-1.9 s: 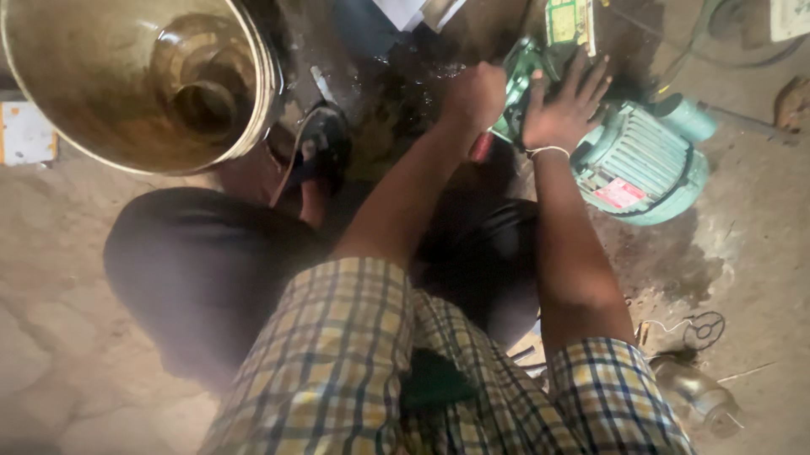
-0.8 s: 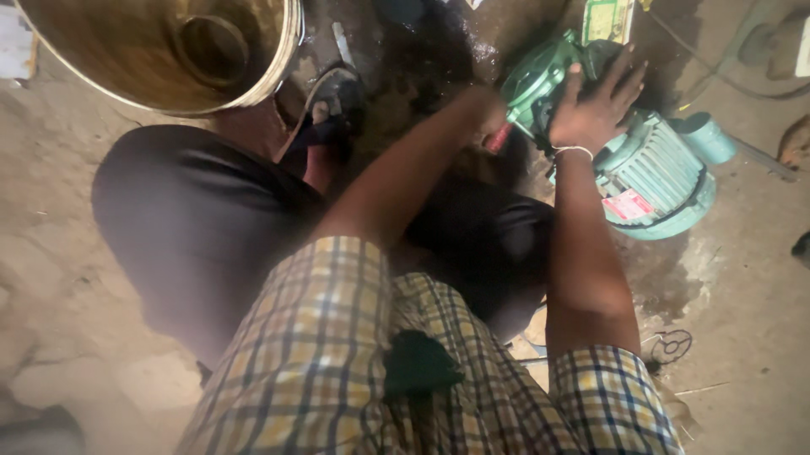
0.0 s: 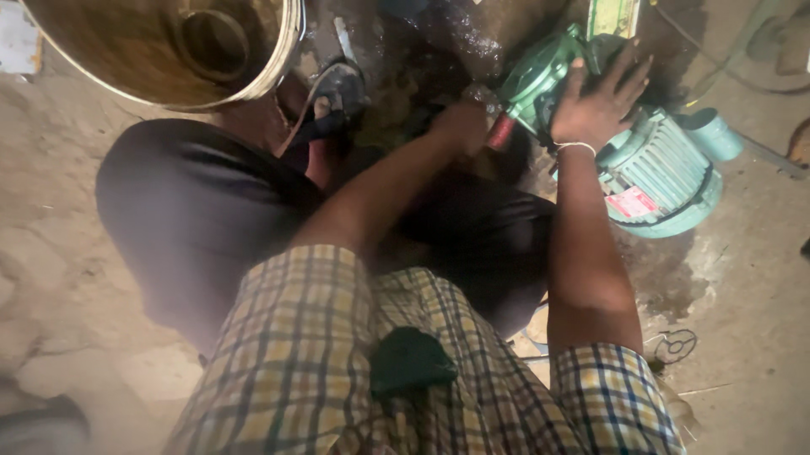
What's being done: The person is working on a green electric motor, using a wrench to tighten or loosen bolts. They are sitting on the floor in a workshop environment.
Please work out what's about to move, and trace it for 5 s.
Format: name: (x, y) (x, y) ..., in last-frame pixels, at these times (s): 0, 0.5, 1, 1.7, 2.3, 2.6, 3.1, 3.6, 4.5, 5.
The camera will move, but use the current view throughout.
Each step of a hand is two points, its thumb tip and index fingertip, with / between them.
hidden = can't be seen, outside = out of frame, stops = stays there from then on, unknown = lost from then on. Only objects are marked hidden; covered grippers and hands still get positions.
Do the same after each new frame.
metal wrench: (482, 106) (476, 107) (479, 113) (479, 110) (512, 69) (516, 65) (517, 63) (525, 59) (505, 78) (496, 86)
left hand: (491, 131)/(483, 126) (485, 152)/(481, 127) (462, 142)/(464, 133) (457, 141)/(452, 142) (510, 108)/(511, 105) (516, 107)/(520, 103) (515, 109)/(523, 104) (535, 88)/(534, 91) (501, 104)/(499, 110) (489, 116)/(484, 97)

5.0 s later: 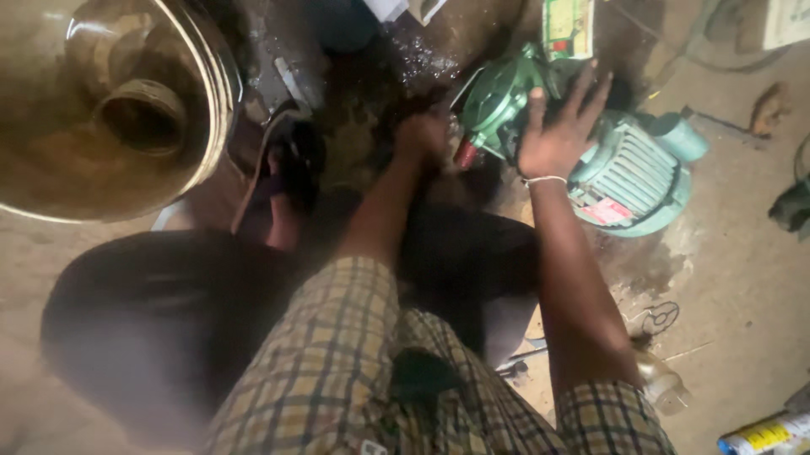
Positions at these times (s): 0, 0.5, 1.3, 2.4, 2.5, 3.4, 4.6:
metal wrench: (456, 100) (468, 123) hidden (461, 112) (459, 114) (449, 136) (428, 136)
left hand: (452, 133)/(445, 112) (488, 148)/(478, 120) (473, 162)/(470, 167) (458, 147)/(449, 122) (458, 147)/(448, 115) (438, 181)/(443, 172) (427, 177)/(411, 168)
right hand: (534, 92)/(594, 63) (539, 77)/(594, 45) (530, 74)/(594, 43) (532, 75)/(600, 47) (531, 74)/(601, 44) (532, 76)/(600, 45) (524, 75)/(591, 45)

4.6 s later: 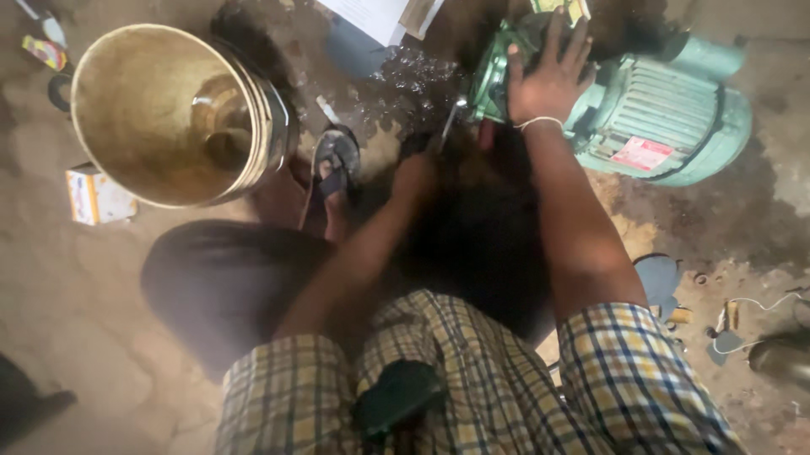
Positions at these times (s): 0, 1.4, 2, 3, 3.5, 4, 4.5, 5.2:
metal wrench: (447, 129) (451, 128) (451, 134) (452, 145) (449, 131) (452, 131) (450, 135) (451, 143)
left hand: (451, 165)/(439, 162) (452, 156)/(449, 138) (447, 154)/(442, 159) (451, 155)/(452, 151) (443, 160)/(438, 150) (446, 155)/(445, 148) (445, 150)/(440, 164) (455, 165)/(442, 153)

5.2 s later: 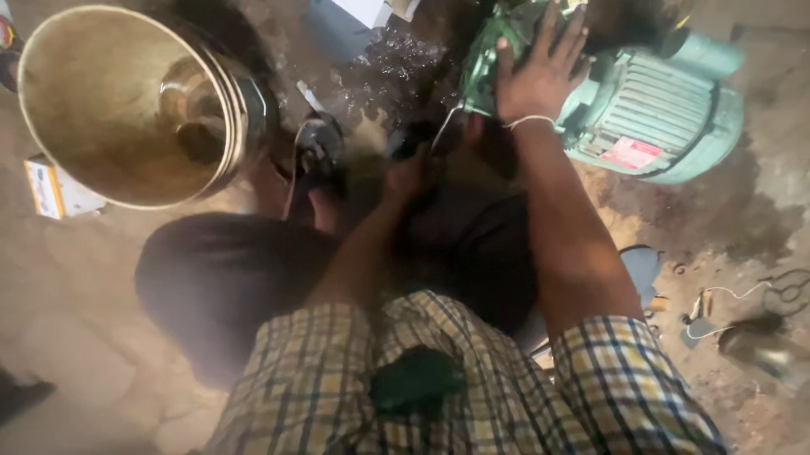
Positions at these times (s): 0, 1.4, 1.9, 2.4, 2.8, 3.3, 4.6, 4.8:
metal wrench: (442, 131) (474, 39) (477, 37) (477, 44) (471, 43) (447, 65) (460, 62) (466, 49)
left hand: (446, 155)/(432, 141) (478, 68)/(476, 69) (480, 63)/(479, 40) (475, 82)/(473, 86) (474, 51)/(465, 35) (469, 89)/(472, 92) (462, 83)/(475, 87) (476, 67)/(481, 70)
right hand: (499, 39)/outside (505, 40)/outside (500, 32)/outside (503, 45)/outside (513, 52)/(574, 6) (531, 41)/outside (550, 23)/outside (537, 28)/outside

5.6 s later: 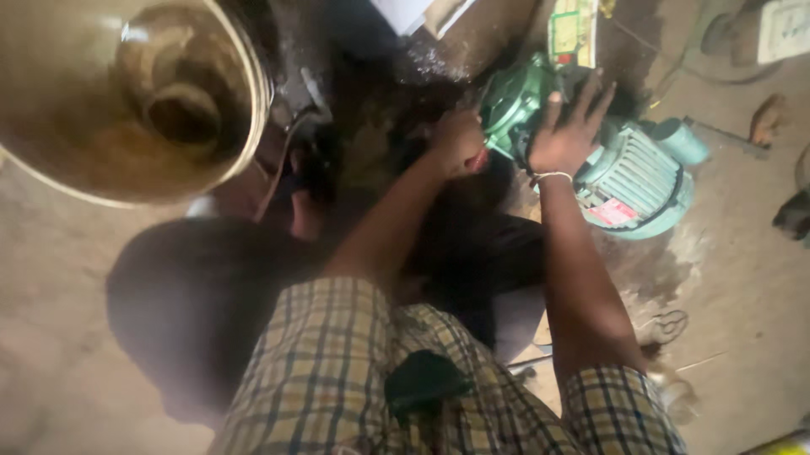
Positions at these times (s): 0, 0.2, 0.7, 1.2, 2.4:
metal wrench: (485, 96) (483, 99) (478, 102) (475, 104) (479, 118)
left hand: (482, 138)/(482, 134) (490, 129)/(489, 126) (484, 126)/(482, 80) (468, 130)/(465, 109) (478, 154)/(473, 162)

